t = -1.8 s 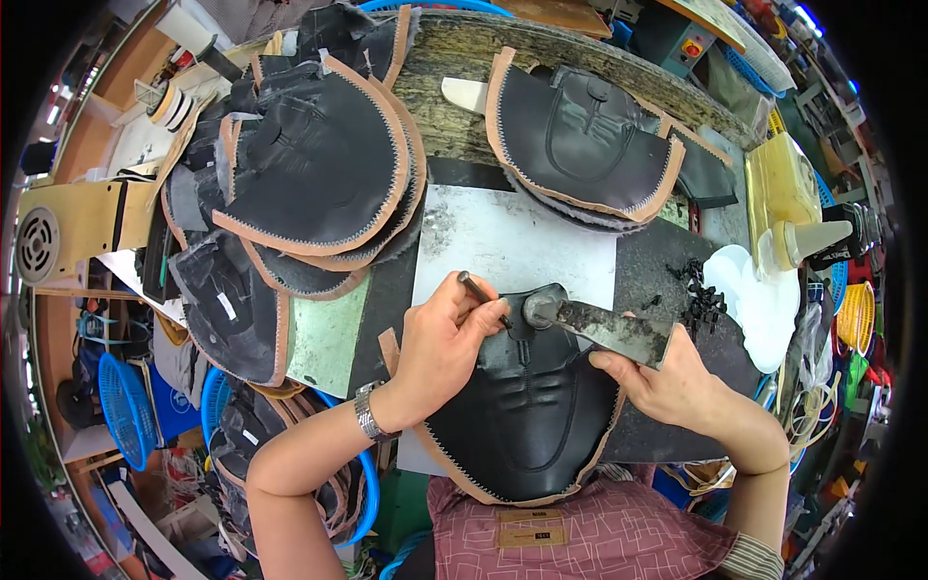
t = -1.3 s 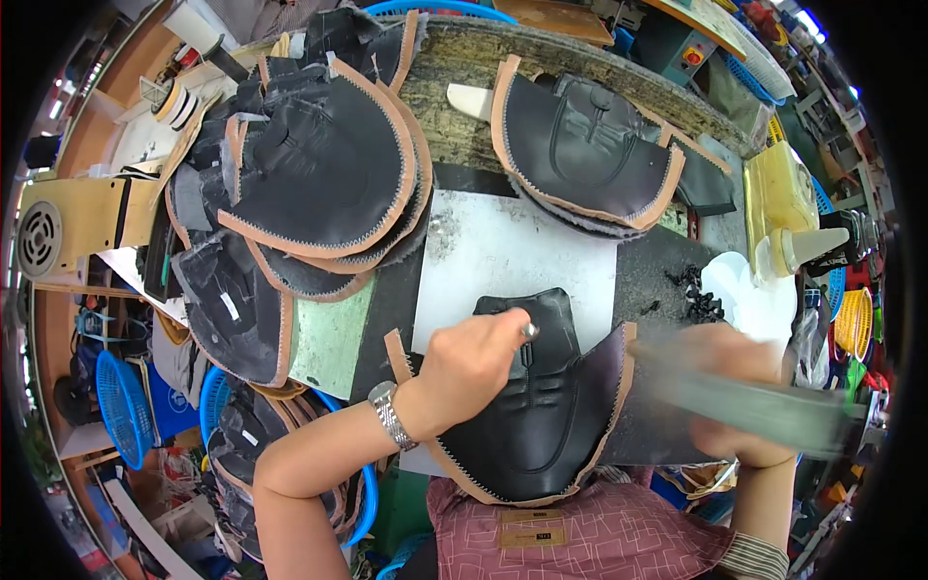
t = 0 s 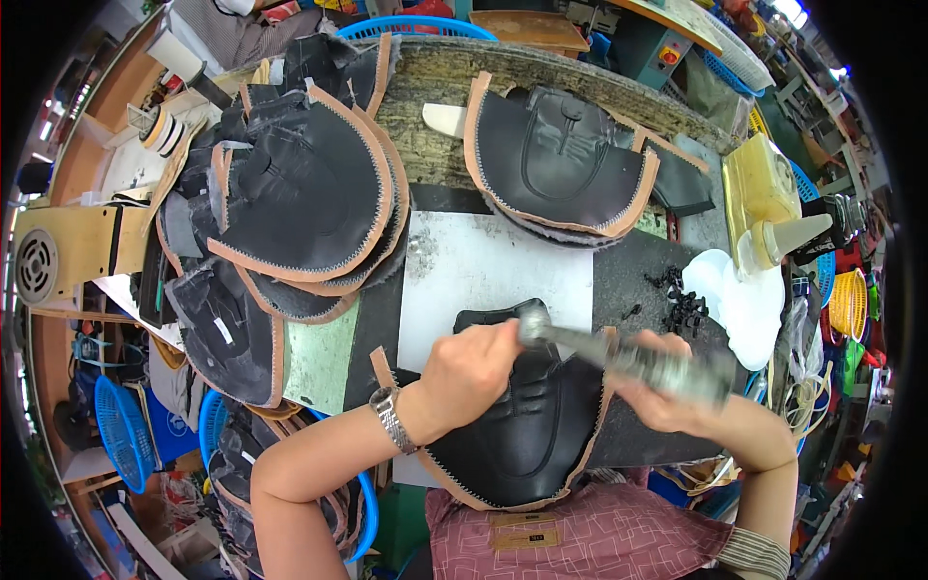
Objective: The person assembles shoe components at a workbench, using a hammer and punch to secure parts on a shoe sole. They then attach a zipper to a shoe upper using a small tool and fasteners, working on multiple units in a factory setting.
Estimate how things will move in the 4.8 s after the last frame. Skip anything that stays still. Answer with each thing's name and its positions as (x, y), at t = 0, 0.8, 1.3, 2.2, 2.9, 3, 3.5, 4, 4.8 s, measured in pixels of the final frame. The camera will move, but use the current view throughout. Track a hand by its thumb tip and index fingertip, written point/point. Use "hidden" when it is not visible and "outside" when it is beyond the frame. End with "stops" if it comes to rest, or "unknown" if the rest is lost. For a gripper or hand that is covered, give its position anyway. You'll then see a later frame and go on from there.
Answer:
cobbler's hammer with wooden handle: (638, 362) (605, 366) (627, 74) (707, 201) (580, 367) (579, 368) (599, 329) (669, 330) (690, 376)
metal hole punch: (519, 335) (452, 286) (256, 204) hidden (441, 311) (443, 312) (484, 331) (460, 323) (467, 323)
black shoe upper with tan trim: (510, 413) (503, 411) (539, 134) (540, 144) stops
black shoe upper with tan trim: (304, 188) (304, 188) (305, 187) (499, 456) (470, 421) (469, 421) (476, 425) (469, 423) (460, 423)
left hand: (502, 333)/(498, 329) (458, 274)/(461, 280) (262, 177)/(258, 180) (446, 304)/(447, 290) (453, 310)/(452, 313) (457, 308)/(454, 312) (479, 328)/(467, 324) (478, 334)/(470, 329) (493, 331)/(478, 329)
right hand: (605, 382)/(605, 369) (595, 381)/(604, 347) (612, 119)/(635, 110) (670, 249)/(673, 218) (571, 396)/(564, 376) (572, 396)/(565, 374) (580, 365)/(581, 346) (611, 381)/(607, 366) (608, 405)/(610, 381)

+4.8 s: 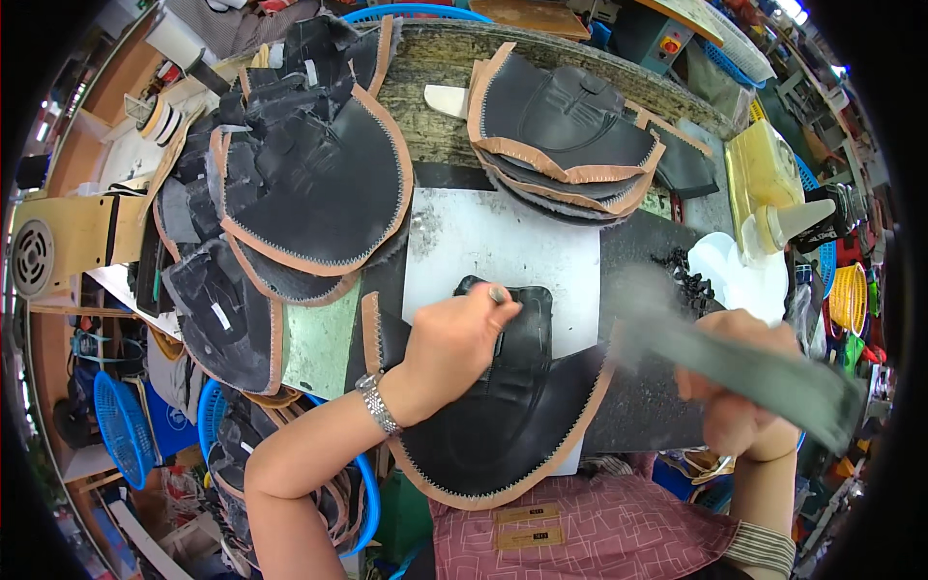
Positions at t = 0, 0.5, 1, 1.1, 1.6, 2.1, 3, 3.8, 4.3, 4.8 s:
cobbler's hammer with wooden handle: (725, 365) (645, 331) (563, 364) (533, 390) (614, 101) (646, 291) (642, 298) (734, 323) (636, 304) (626, 324)
metal hole punch: (497, 297) (515, 287) (376, 143) (312, 136) (243, 144) (458, 286) (485, 265) (497, 306) (495, 292) (500, 283)
black shoe upper with tan trim: (486, 402) (508, 401) (489, 397) (477, 407) (575, 105) (587, 97) stops
black shoe upper with tan trim: (316, 184) (316, 184) (316, 184) (338, 173) (280, 146) (526, 402) (518, 400) (507, 399) (521, 402) (518, 400)
left hand: (524, 308)/(508, 304) (523, 295)/(515, 294) (357, 126)/(358, 146) (315, 119)/(312, 138) (245, 121)/(249, 139) (467, 286)/(466, 287) (500, 291)/(494, 296) (504, 313)/(496, 304) (511, 305)/(504, 303) (511, 283)/(510, 288)
right hand: (641, 390)/(644, 366) (636, 363)/(627, 355) (576, 388)/(587, 364) (566, 400)/(571, 375) (624, 119)/(647, 111) (636, 331)/(634, 301) (620, 330)/(618, 316) (617, 347)/(616, 328) (634, 344)/(623, 331) (617, 355)/(613, 347)

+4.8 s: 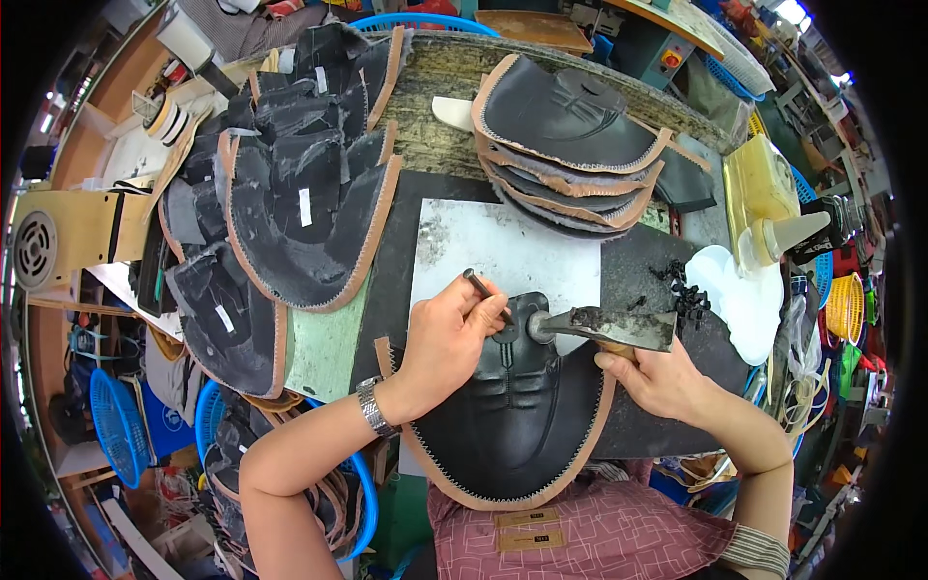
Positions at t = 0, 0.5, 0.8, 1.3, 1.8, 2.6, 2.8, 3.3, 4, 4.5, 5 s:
cobbler's hammer with wooden handle: (609, 331) (619, 335) (632, 329) (559, 360) (611, 78) (597, 109) (630, 127) (641, 159) (624, 127) (750, 326) (761, 226)
metal hole punch: (487, 296) (493, 295) (500, 301) (461, 282) (441, 149) (447, 162) stops
black shoe upper with tan trim: (508, 406) (512, 406) (514, 408) (502, 410) (574, 121) (559, 121) (566, 126) (580, 132) (263, 340) (338, 161) (351, 161)
stack of black shoe uppers: (563, 193) (563, 193) (563, 193) (563, 193) (563, 193) (563, 193) (563, 193) (576, 211) (284, 346) (345, 205) (337, 183)
white cutting board: (506, 270) (506, 270) (506, 270) (506, 270) (506, 270) (400, 312) stops
left hand: (497, 295)/(497, 300) (509, 305)/(501, 303) (506, 314)/(502, 313) (463, 270)/(470, 279) (437, 156)/(442, 149) (485, 414)/(491, 366) (483, 213)/(483, 199) (533, 124)/(537, 126) (306, 320)/(344, 299) (425, 171)/(438, 164) (335, 158)/(362, 124)
right hand: (601, 361)/(598, 353) (611, 362)/(607, 345) (634, 369)/(629, 353) (571, 383)/(581, 358) (618, 103)/(638, 104) (601, 126)/(621, 118) (630, 141)/(653, 128) (628, 164)/(640, 164) (648, 147)/(657, 141) (749, 335)/(776, 328) (762, 224)/(768, 220)

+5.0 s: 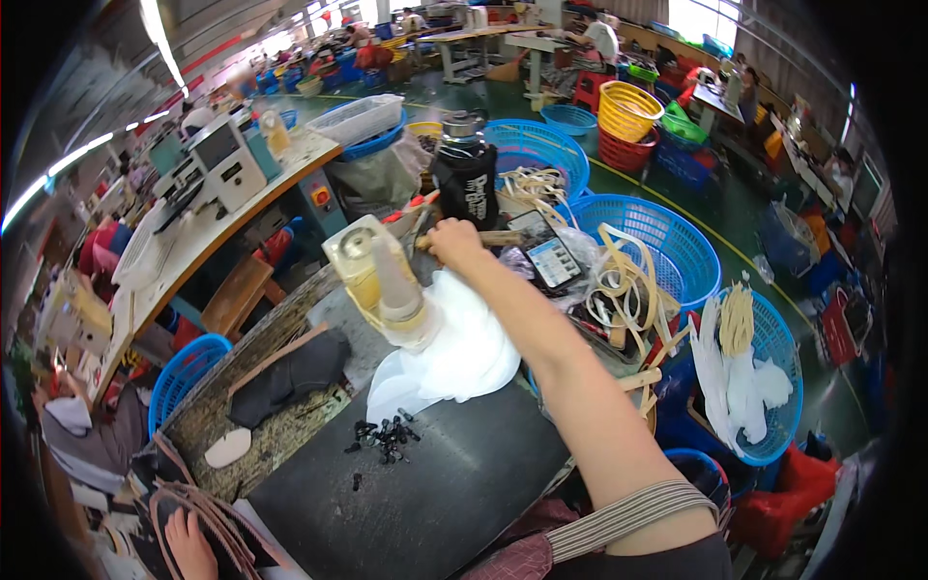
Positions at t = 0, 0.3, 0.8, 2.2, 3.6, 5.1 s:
stack of black shoe uppers: (215, 539) (195, 528) (234, 561) stops
bundle of fur-lined black leather pieces: hidden hidden (674, 530) (648, 530) (506, 576) outside
thin silver marking pen with blue tip: hidden hidden hidden hidden (307, 376) (556, 574)
left hand: (195, 536)/(187, 514) (232, 508)/(222, 474) unknown
right hand: (436, 251)/(439, 239) (474, 285)/(469, 266) (682, 536)/(687, 532) (655, 528)/(670, 517) (327, 370)/(327, 368) outside

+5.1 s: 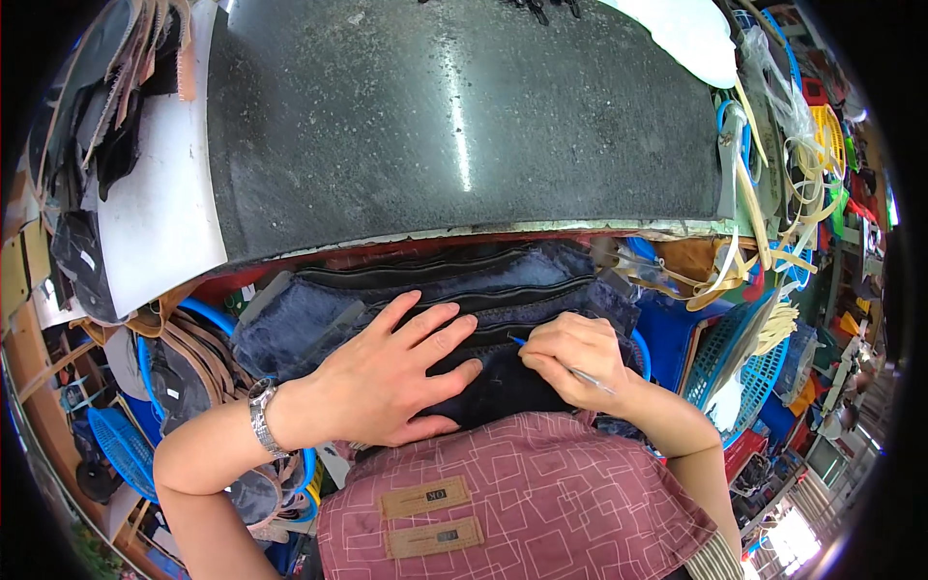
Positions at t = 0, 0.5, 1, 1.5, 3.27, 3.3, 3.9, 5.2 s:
bundle of fur-lined black leather pieces: (442, 333) (426, 342) (420, 357) (421, 367) (429, 384) (427, 384) (419, 391) (436, 518)
thin silver marking pen with blue tip: (563, 364) (546, 330) (524, 316) (508, 310) (506, 298) (503, 292) (469, 289) hidden
left hand: (446, 429)/(476, 371) (442, 436)/(472, 381) (440, 386)/(414, 313) (437, 383)/(412, 317) (448, 435)/(453, 351) (449, 435)/(454, 351) (450, 435)/(448, 353) (426, 449)/(468, 437)
right hand: (527, 359)/(531, 352) (516, 327)/(513, 322) (501, 321)/(499, 311) (486, 306)/(483, 301) (483, 302)/(486, 293) (480, 300)/(484, 290) (454, 295)/(456, 287) (538, 400)/(508, 306)

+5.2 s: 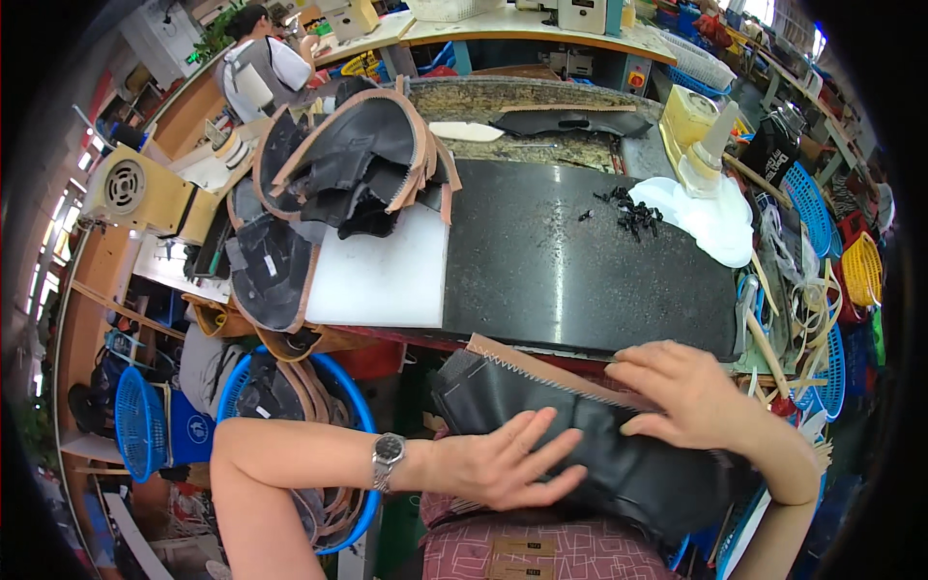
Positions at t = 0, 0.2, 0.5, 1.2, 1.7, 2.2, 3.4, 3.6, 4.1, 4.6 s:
black shoe upper with tan trim: (352, 157) (352, 157) (360, 158) (529, 275) (526, 276) (530, 270) (524, 271) (521, 271) (522, 268) (528, 273)
bundle of fur-lined black leather pieces: (580, 442) (551, 441) (556, 412) (585, 339) stops
left hand: (537, 478)/(574, 460) (496, 461)/(531, 436) (360, 165)/(356, 141) (604, 312)/(581, 313) (605, 305)/(587, 305) (571, 267)/(570, 277) (547, 262)/(544, 252) (544, 264)/(540, 244) (568, 312)/(578, 295) (574, 304)/(576, 294)
right hand: (620, 436)/(613, 378) (574, 447)/(568, 405) (574, 432)/(569, 395) (590, 322)/(599, 278) (579, 346)/(602, 278) (602, 308)/(622, 263) (569, 304)/(573, 295) (565, 307)/(570, 287) (585, 311)/(586, 302) (599, 219)/(606, 215)

